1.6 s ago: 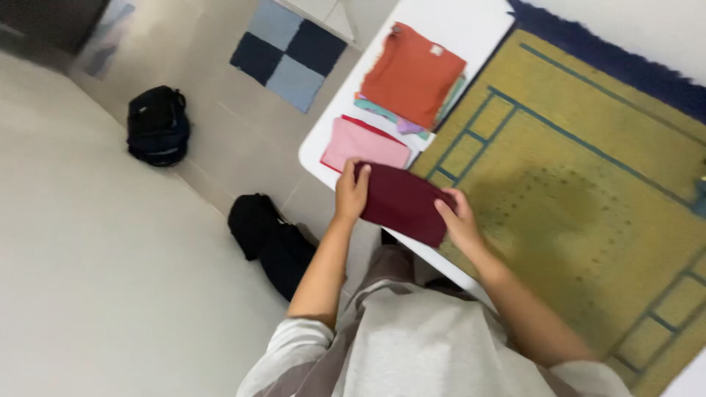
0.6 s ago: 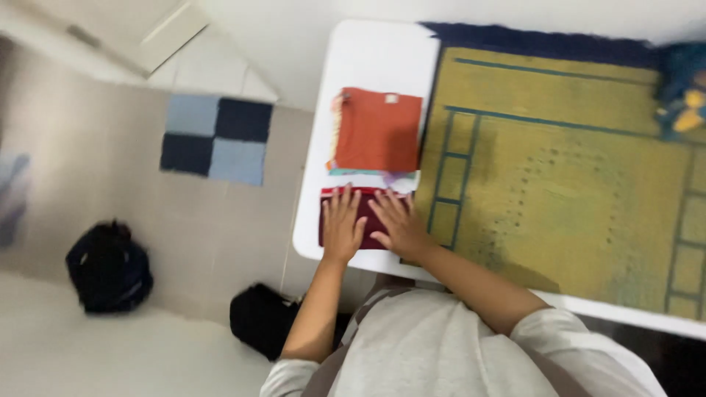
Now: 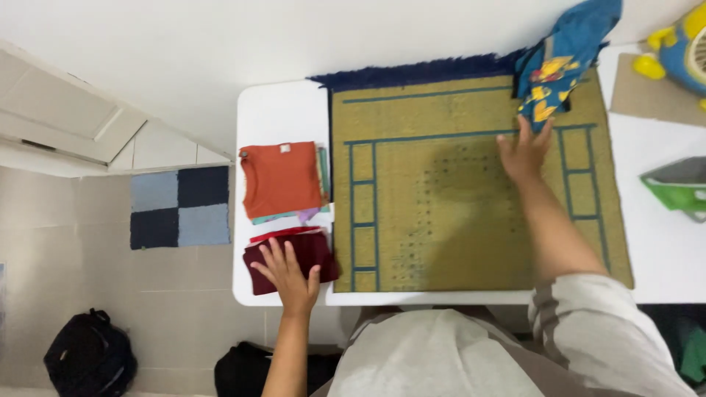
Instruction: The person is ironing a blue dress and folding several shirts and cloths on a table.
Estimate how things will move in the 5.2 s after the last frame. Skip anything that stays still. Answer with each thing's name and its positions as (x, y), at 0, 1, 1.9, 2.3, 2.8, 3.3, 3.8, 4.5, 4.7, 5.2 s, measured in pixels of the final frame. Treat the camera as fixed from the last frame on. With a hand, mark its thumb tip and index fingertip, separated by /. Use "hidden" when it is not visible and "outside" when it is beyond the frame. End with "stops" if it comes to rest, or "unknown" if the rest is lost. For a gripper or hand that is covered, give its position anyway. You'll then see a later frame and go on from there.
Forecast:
folded maroon cloth: (291, 261) (305, 253) stops
blue dress with yellow print: (560, 64) (525, 221) (544, 228) (520, 206) (527, 185) (532, 178) (592, 131) (466, 172) (468, 174) (485, 174)
left hand: (318, 264)/(286, 242) (505, 249)/(511, 224) (564, 255)/(542, 225) (539, 227)/(523, 220) (443, 188)/(434, 171) (375, 170)/(382, 166) (432, 210)/(448, 222) (424, 274)/(403, 261) (411, 271)/(402, 263) (453, 274)/(443, 269)
right hand: (497, 137)/(520, 113) (571, 263)/(563, 256) (622, 206)/(605, 177) (529, 249)/(536, 206) (665, 163)/(626, 149) outside unknown

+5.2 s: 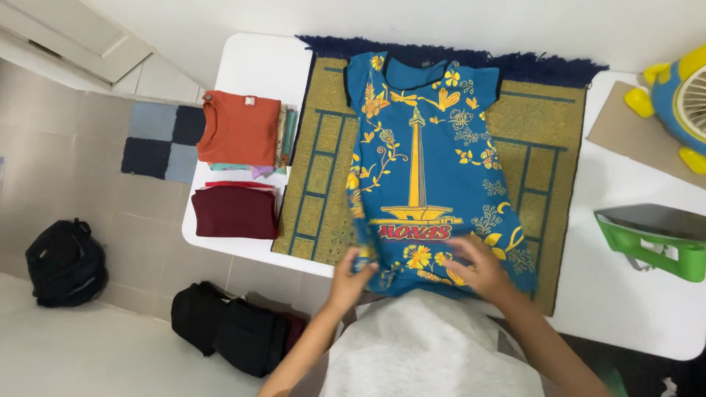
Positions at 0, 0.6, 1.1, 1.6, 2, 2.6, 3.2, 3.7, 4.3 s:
blue dress with yellow print: (428, 174) (426, 182) (396, 187) (463, 20) (430, 229) (448, 46) (424, 166) (417, 182) (417, 183)
left hand: (375, 265)/(367, 257) (360, 312)/(360, 297) (258, 229)/(253, 227) (268, 140)/(265, 135) (267, 223)/(276, 218) (210, 96)/(224, 68) (304, 242)/(310, 237) (382, 193)/(385, 181) (468, 169)/(476, 135)
right hand: (448, 262)/(450, 241) (347, 142)/(348, 124) (552, 116)/(553, 103) (631, 99)/(617, 94) (572, 245)/(572, 246) (700, 140)/(685, 129) (533, 255)/(528, 266) (527, 154)/(537, 154) (522, 213)/(533, 201)

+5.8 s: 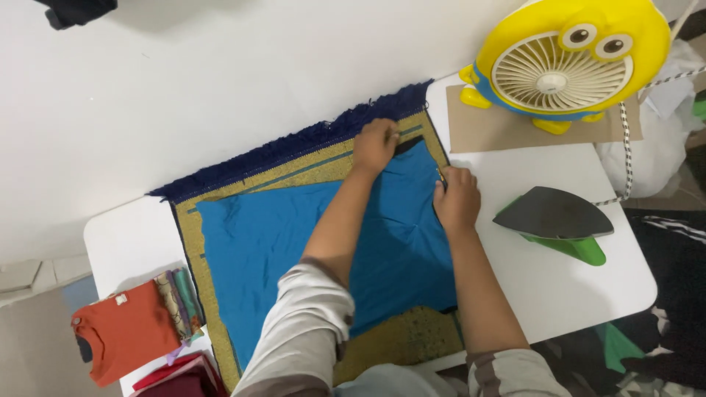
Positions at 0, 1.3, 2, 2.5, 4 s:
blue dress with yellow print: (331, 251) (343, 250) (343, 254) (344, 256) (348, 264)
left hand: (395, 138)/(393, 130) (281, 225)/(264, 200) (219, 221)/(208, 208) (284, 312)/(251, 294) (278, 384)/(259, 375)
right hand: (436, 183)/(443, 173) (370, 187)/(377, 157) (366, 193)/(373, 162) (388, 273)/(395, 243) (447, 322)/(447, 315)

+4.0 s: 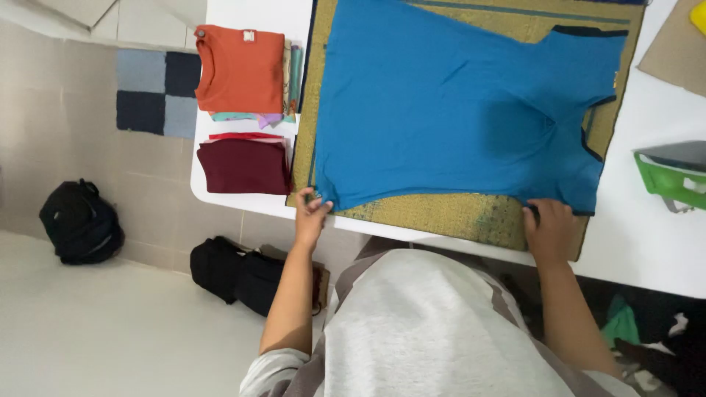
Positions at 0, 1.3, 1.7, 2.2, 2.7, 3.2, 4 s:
left hand: (331, 203)/(313, 190) (401, 213)/(407, 204) (429, 202)/(434, 187) (372, 191)/(349, 157) (403, 192)/(383, 154) (446, 149)/(432, 107) (381, 47)/(360, 13)
right hand: (525, 211)/(531, 203) (470, 203)/(470, 198) (453, 198)/(453, 184) (489, 191)/(522, 165) (441, 153)/(449, 119) (448, 145)/(459, 113) (449, 142)/(461, 111)

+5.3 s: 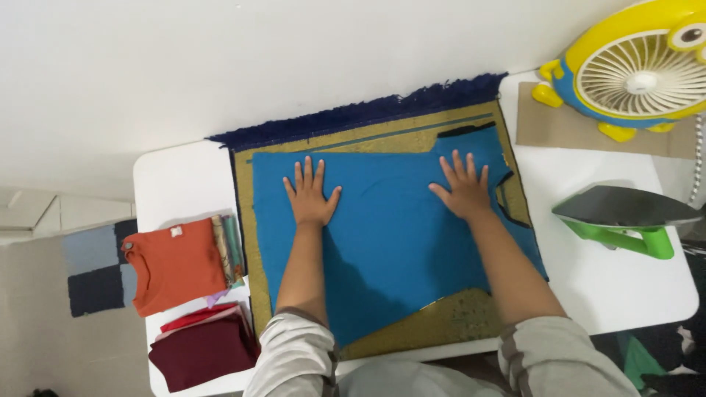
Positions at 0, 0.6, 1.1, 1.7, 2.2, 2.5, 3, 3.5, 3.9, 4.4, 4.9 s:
blue dress with yellow print: (392, 229) (397, 239) (401, 235) (412, 232) (412, 232) (412, 232) (408, 239) (404, 236) (403, 231) (401, 238) (389, 231)
left hand: (340, 188)/(321, 160) (437, 198)/(427, 163) (485, 180)/(484, 146) (490, 185)/(493, 131) (505, 261)/(506, 220) (513, 313)/(514, 275) (486, 289)/(494, 281) (488, 287)/(495, 282) (488, 291)/(495, 283) (508, 255)/(529, 238) (485, 294)/(491, 286)
right hand: (430, 188)/(443, 157) (504, 157)/(508, 148) (503, 158)/(502, 148) (501, 159)/(501, 136) (582, 266)/(640, 261) (603, 237)/(648, 222) (539, 279)/(537, 263) (529, 281)/(538, 265) (545, 277)/(546, 269) (550, 285)/(548, 278) (547, 279)/(545, 272)

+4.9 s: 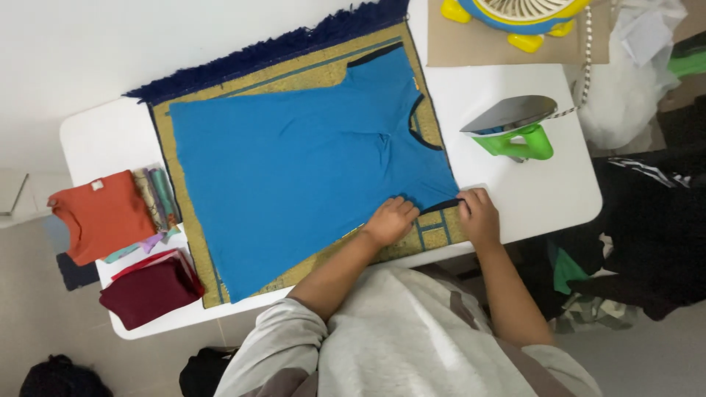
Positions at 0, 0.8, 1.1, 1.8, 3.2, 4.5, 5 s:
green and white iron: (511, 128) (511, 128) (511, 128) (454, 139) (280, 242) (243, 278) (245, 262)
left hand: (409, 225)/(413, 216) (410, 217)/(413, 189) (410, 239)/(414, 208) (371, 276)/(376, 260) (222, 308)/(210, 309) (225, 313)/(215, 312) (251, 310)/(242, 298)
right hand: (463, 203)/(461, 196) (430, 213)/(440, 180) (479, 186)/(504, 168) (450, 157)/(468, 145) (273, 271)/(273, 245) (234, 302)/(234, 278) (232, 277)/(234, 255)

